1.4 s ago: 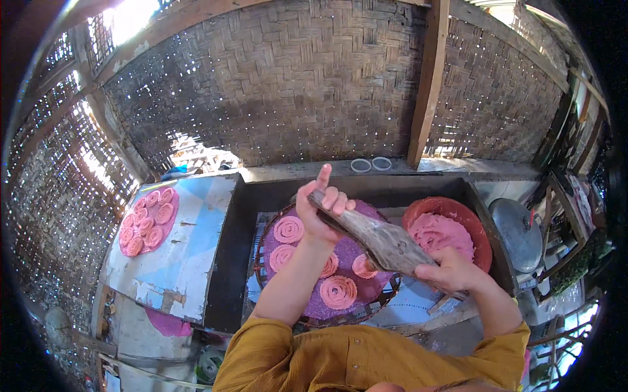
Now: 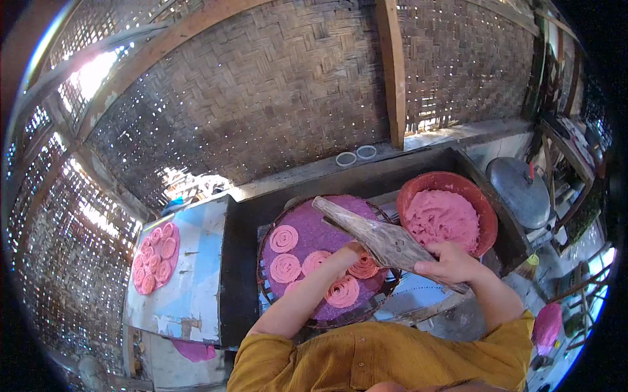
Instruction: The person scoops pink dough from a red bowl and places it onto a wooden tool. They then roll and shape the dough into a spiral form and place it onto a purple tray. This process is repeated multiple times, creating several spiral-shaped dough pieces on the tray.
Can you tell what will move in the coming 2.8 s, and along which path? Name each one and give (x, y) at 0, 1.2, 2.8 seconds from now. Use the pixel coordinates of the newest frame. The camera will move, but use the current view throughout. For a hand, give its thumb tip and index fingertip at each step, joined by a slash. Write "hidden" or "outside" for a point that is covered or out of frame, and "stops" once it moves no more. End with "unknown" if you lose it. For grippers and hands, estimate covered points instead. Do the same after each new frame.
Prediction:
wooden dough press: (390, 244) (401, 232) (297, 258)
small yellowish ring mold: (364, 266) (374, 257) (229, 287)
left hand: (368, 241)/(377, 247) (374, 268)/(377, 254) (207, 286)/(208, 268)
right hand: (417, 269)/(421, 263) (424, 260)/(427, 250) (420, 243)/(424, 218)

